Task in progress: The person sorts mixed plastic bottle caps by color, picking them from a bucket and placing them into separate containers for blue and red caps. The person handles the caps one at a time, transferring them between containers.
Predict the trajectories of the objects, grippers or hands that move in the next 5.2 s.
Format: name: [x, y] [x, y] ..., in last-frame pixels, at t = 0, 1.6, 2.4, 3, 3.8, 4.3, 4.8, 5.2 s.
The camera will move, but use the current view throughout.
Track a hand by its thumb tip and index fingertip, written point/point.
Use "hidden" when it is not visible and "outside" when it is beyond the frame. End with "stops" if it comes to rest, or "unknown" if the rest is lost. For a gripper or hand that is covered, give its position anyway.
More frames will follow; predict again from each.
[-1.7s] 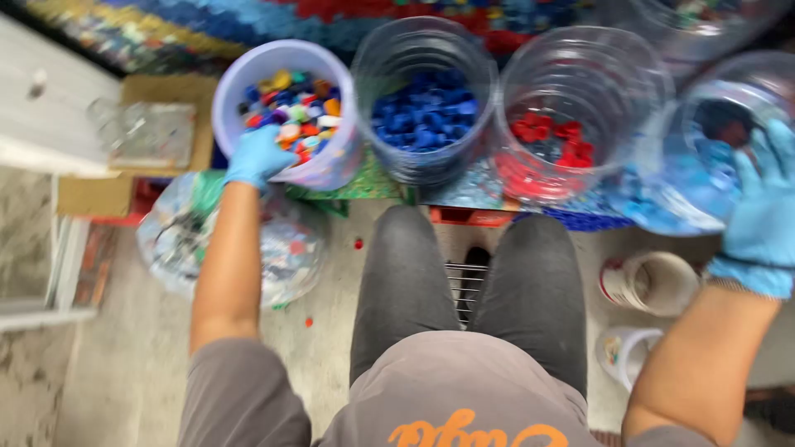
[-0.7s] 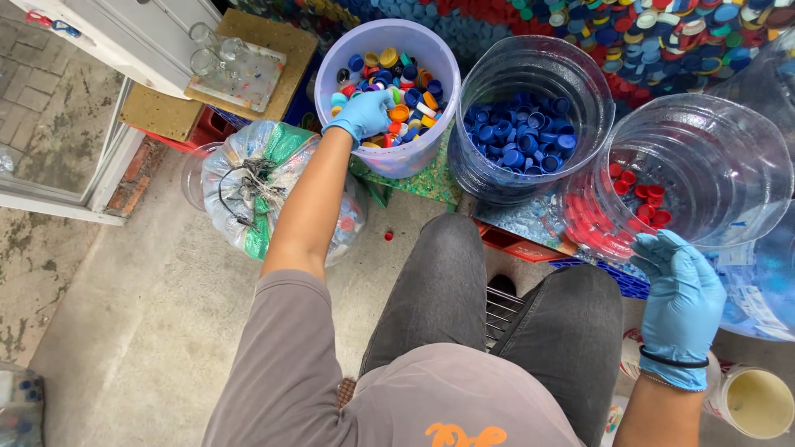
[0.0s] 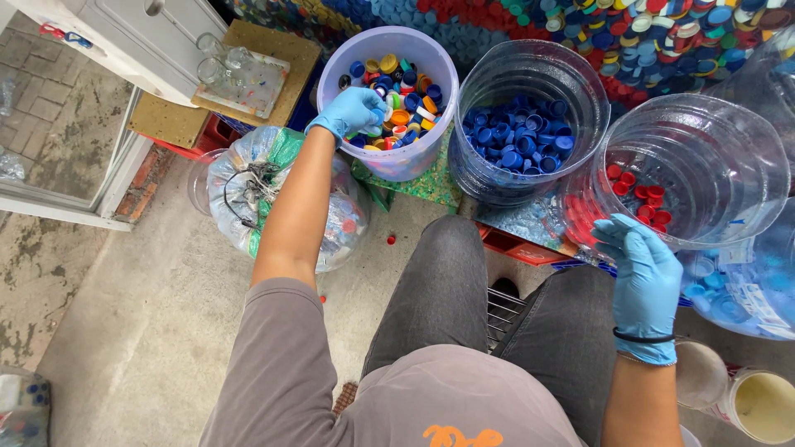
pale green bottle cap: hidden hidden [513, 205] outside hidden hidden hidden hidden
left hand: [379, 120]/[384, 116] [382, 103]/[378, 107] [529, 208]/[544, 193] [375, 106]/[373, 88] [357, 109]/[355, 104] [374, 124]/[368, 125] [365, 93]/[372, 101] [358, 100]/[362, 95]
right hand: [629, 234]/[616, 216] outside [526, 201]/[531, 180] outside [671, 254]/[673, 237] [628, 248]/[626, 233] stops

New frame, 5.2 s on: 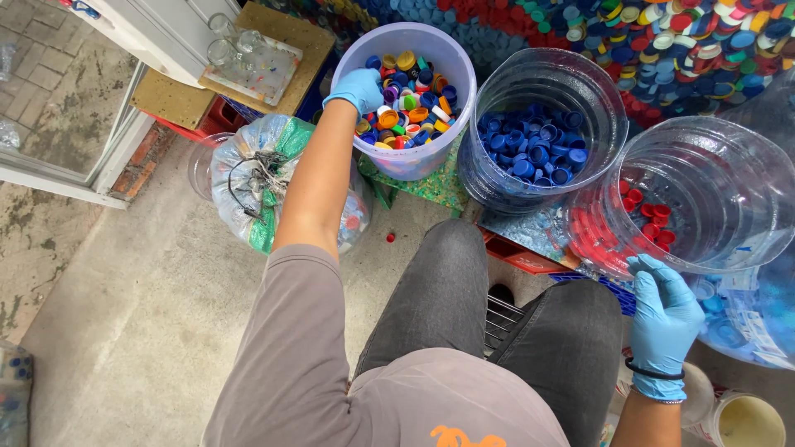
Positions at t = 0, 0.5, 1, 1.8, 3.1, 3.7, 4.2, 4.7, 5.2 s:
teal bottle cap: hidden hidden [411, 88] [615, 220] hidden hidden hidden hidden hidden
blue bottle cap: hidden hidden hidden hidden hidden hidden hidden [508, 129] [544, 184]
left hand: [375, 94]/[379, 89] [364, 109]/[362, 98] [417, 104]/[421, 91] [600, 218]/[628, 186] [385, 113]/[377, 91] [392, 107]/[398, 108] [400, 115]/[398, 110] [516, 136]/[514, 124] [377, 121]/[392, 122]
right hand: [644, 273]/[644, 257] [639, 274]/[639, 258] [596, 256]/[606, 237] [591, 222]/[622, 199] [736, 297]/[758, 275] [701, 289]/[715, 270] [688, 282]/[701, 263] [642, 272]/[655, 251] [643, 283]/[654, 263]

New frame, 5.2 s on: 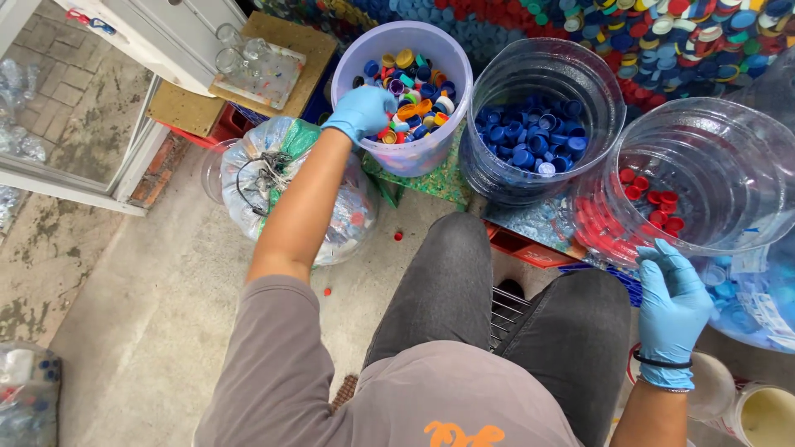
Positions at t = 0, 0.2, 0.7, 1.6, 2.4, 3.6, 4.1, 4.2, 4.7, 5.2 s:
left hand: [379, 115]/[394, 115] [364, 128]/[389, 122] [376, 127]/[372, 117] [528, 204]/[527, 185] [368, 131]/[359, 109] [402, 104]/[413, 102] [414, 118]/[415, 121] [413, 115]/[415, 119] [490, 159]/[490, 154] [405, 93]/[412, 83]
right hand: [647, 262]/[658, 242] [642, 260]/[653, 239] [614, 271]/[624, 252] [518, 208]/[533, 184] [561, 167]/[572, 142] [544, 141]/[569, 104] [560, 176]/[574, 155] [556, 177]/[568, 159] [484, 166]/[494, 132] [581, 153]/[598, 124]

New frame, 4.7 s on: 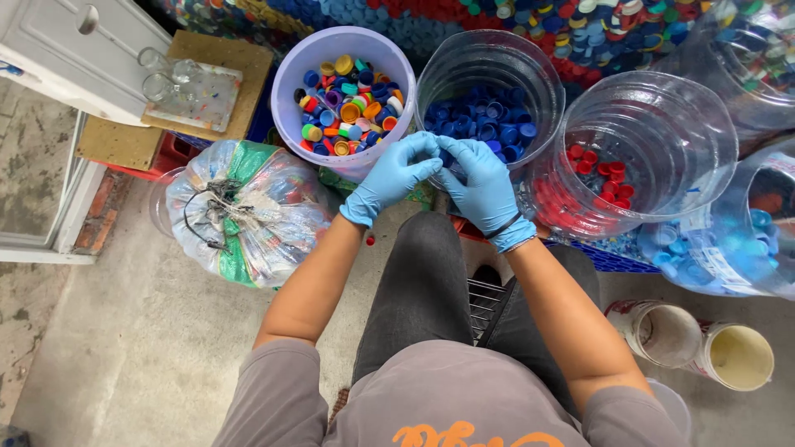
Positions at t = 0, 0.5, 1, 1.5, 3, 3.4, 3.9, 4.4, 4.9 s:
dark blue bottle cap: hidden hidden hidden hidden hidden hidden hidden [404, 150] [447, 179]
left hand: [440, 161]/[440, 156] [348, 102]/[353, 90] [378, 97]/[380, 88] [385, 99]/[382, 79] [381, 128]/[380, 111] [361, 86]/[364, 68] [358, 87]/[366, 76] [409, 147]/[406, 133] [415, 180]/[415, 168]
right hand: [436, 169]/[439, 135] [525, 144]/[537, 114] [526, 183]/[534, 160] [456, 172]/[467, 135] [470, 136]/[468, 99] [494, 153]/[496, 127] [489, 171]/[492, 146] [424, 185]/[422, 146] [442, 196]/[440, 164]

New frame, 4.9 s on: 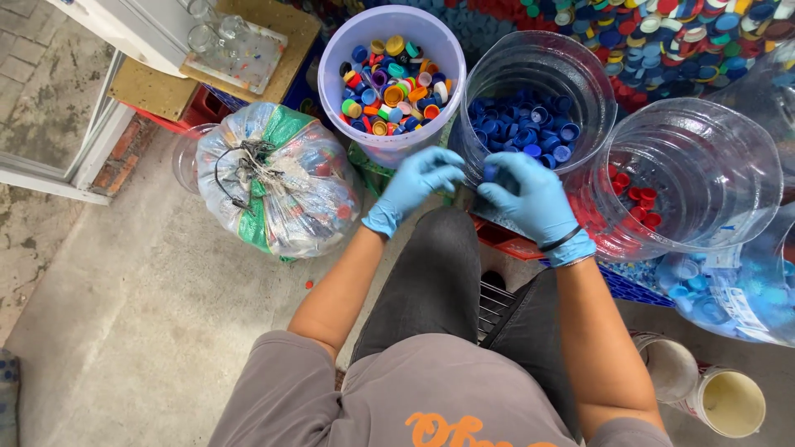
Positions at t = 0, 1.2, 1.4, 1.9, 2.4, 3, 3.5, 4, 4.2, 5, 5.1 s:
blue bottle cap: hidden hidden hidden hidden hidden [400, 64] [498, 138] hidden hidden hidden hidden
left hand: [455, 168]/[456, 156] [436, 107]/[433, 103] [432, 95]/[428, 90] [518, 153]/[526, 141] [388, 92]/[389, 87] [404, 67]/[405, 67] [507, 144]/[517, 130] [368, 89]/[369, 83] stops
right hand: [482, 187]/[486, 155] [548, 183]/[563, 156] [542, 182]/[557, 156] [527, 131]/[531, 128] [569, 132]/[586, 118] [569, 150]/[579, 134] [511, 135]/[520, 122] [572, 132]/[589, 112] [565, 151]/[575, 130] [558, 162]/[568, 142] [557, 163]/[566, 143]

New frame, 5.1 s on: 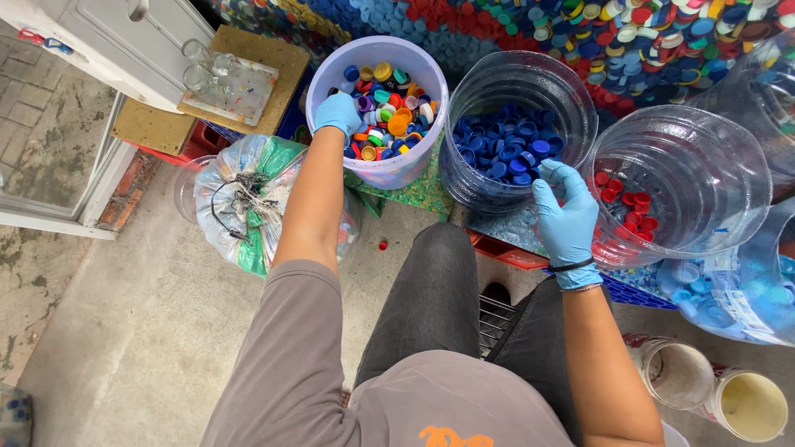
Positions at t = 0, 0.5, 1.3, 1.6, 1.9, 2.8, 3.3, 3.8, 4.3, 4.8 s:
left hand: [353, 117]/[351, 112] [353, 119]/[347, 93] [415, 110]/[428, 100] [355, 92]/[352, 57] [353, 94]/[355, 78] [401, 102]/[398, 101] [459, 156]/[459, 160] [370, 97]/[370, 78] [369, 102]/[374, 87] [382, 99]/[385, 94]
right hand: [538, 179]/[545, 159] [527, 180]/[535, 160] [504, 157]/[523, 119] [537, 171]/[551, 142] [536, 184]/[547, 160] [496, 180]/[507, 149] [467, 174]/[471, 143] [545, 172]/[557, 145] [545, 186]/[556, 161] [543, 189]/[553, 164]

